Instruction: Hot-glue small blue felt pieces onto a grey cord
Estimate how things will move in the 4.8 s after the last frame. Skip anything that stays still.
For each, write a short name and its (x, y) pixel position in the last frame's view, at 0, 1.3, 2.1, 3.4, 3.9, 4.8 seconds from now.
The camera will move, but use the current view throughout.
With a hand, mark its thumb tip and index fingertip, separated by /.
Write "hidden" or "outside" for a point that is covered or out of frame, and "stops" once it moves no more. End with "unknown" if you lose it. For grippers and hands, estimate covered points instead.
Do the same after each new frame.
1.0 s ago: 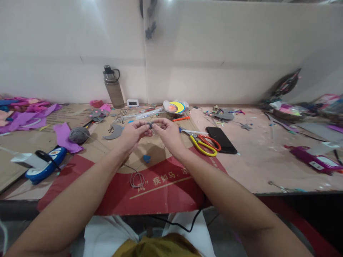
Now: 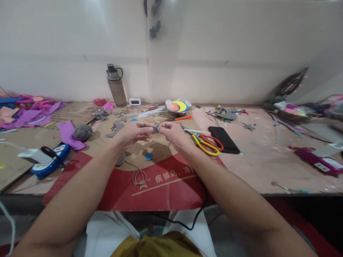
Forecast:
grey cord with small grey felt end piece: (156, 130) (154, 132) (151, 128) (144, 123) stops
scissors with red and yellow handles: (203, 140) (203, 140) (203, 140) (235, 146) (171, 133) (169, 135)
left hand: (155, 130)/(155, 129) (153, 133)/(154, 133) (151, 128)/(150, 131) (146, 125)/(143, 127) (145, 125)/(141, 126) (144, 128)/(140, 129)
right hand: (157, 128)/(160, 130) (161, 125)/(159, 126) (167, 126)/(162, 126) (229, 147)/(224, 132) (174, 135)/(168, 127) (173, 137)/(171, 132)

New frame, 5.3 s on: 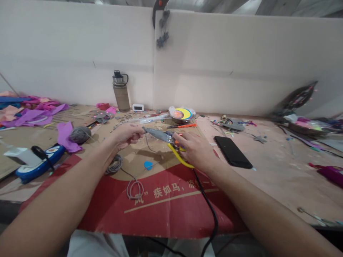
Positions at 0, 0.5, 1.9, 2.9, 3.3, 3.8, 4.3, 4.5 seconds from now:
left hand: (145, 133)/(141, 134) (145, 133)/(140, 134) (145, 133)/(140, 133) (146, 129)/(146, 128) stops

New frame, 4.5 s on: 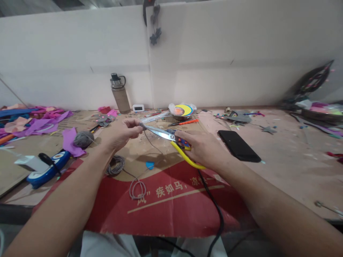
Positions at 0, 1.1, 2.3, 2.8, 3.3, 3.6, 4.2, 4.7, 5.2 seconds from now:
grey cord with small grey felt end piece: (143, 126) (141, 124) (162, 144) (150, 128) (143, 124) (143, 123) (148, 124) (157, 132) (154, 133)
scissors with red and yellow handles: (176, 141) (180, 138) (170, 132) (179, 129) (194, 144) (236, 164) (231, 163) stops
left hand: (144, 129)/(143, 129) (142, 126)/(138, 127) (161, 148)/(160, 147) (151, 128)/(146, 131) (146, 126)/(142, 128) (145, 126)/(143, 125) (151, 129)/(147, 129) (158, 134)/(157, 134) (156, 134)/(153, 136)
right hand: (180, 145)/(175, 138) (177, 143)/(175, 138) (164, 146)/(165, 128) (170, 140)/(173, 128) (189, 151)/(189, 139) (231, 165)/(228, 156) (185, 134)/(182, 131) (159, 133)/(158, 130) (165, 127)/(161, 130)

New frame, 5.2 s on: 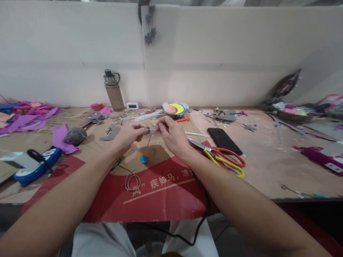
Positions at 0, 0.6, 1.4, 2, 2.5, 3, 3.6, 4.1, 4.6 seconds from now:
grey cord with small grey felt end piece: (148, 129) (148, 129) (146, 127) (149, 126) (149, 126) (152, 128) (150, 127) (137, 113) (123, 105)
right hand: (159, 124)/(155, 126) (156, 122)/(158, 127) (152, 129)/(153, 130) (153, 126)/(155, 130) (153, 125)/(154, 127) (154, 125)/(155, 125) (152, 124)/(153, 130) (148, 138)/(152, 146) (172, 138)/(173, 138)

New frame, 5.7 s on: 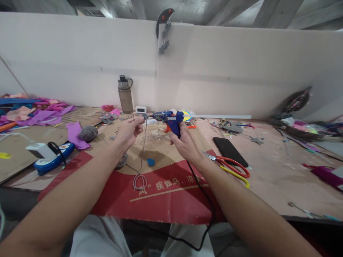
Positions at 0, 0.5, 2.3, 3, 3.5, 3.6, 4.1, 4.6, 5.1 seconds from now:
grey cord with small grey felt end piece: (145, 116) (146, 117) (141, 116) (156, 124) (157, 127) (157, 127) (160, 130) (160, 132) (157, 128)
blue hot glue gun: (173, 121) (171, 121) hidden hidden (188, 138) stops
left hand: (145, 118)/(143, 120) (147, 119)/(144, 121) (142, 117)/(139, 118) (157, 126)/(154, 127) (159, 128)/(156, 127) (159, 128)/(157, 127) (162, 133)/(161, 132) (162, 132)/(159, 133) (158, 128)/(155, 130)

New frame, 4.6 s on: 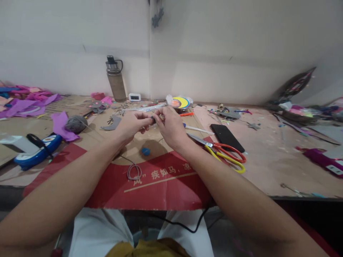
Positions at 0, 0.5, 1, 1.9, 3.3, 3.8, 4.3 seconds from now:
grey cord with small grey felt end piece: (153, 120) (150, 115) (151, 115) (154, 121) (91, 93) (127, 104) (131, 105)
blue hot glue gun: (184, 126) (184, 126) (184, 126) (184, 126) (184, 126) (175, 124) (172, 103)
left hand: (156, 120)/(152, 121) (151, 115)/(148, 118) (152, 117)/(151, 118) (155, 121)/(154, 123) (100, 95)/(96, 95) (128, 104)/(126, 104) (132, 107)/(132, 108)
right hand: (155, 115)/(156, 118) (153, 118)/(155, 121) (154, 117)/(157, 118) (155, 122)/(157, 123) (150, 132)/(149, 144) (174, 131)/(175, 130) (166, 119)/(167, 109)

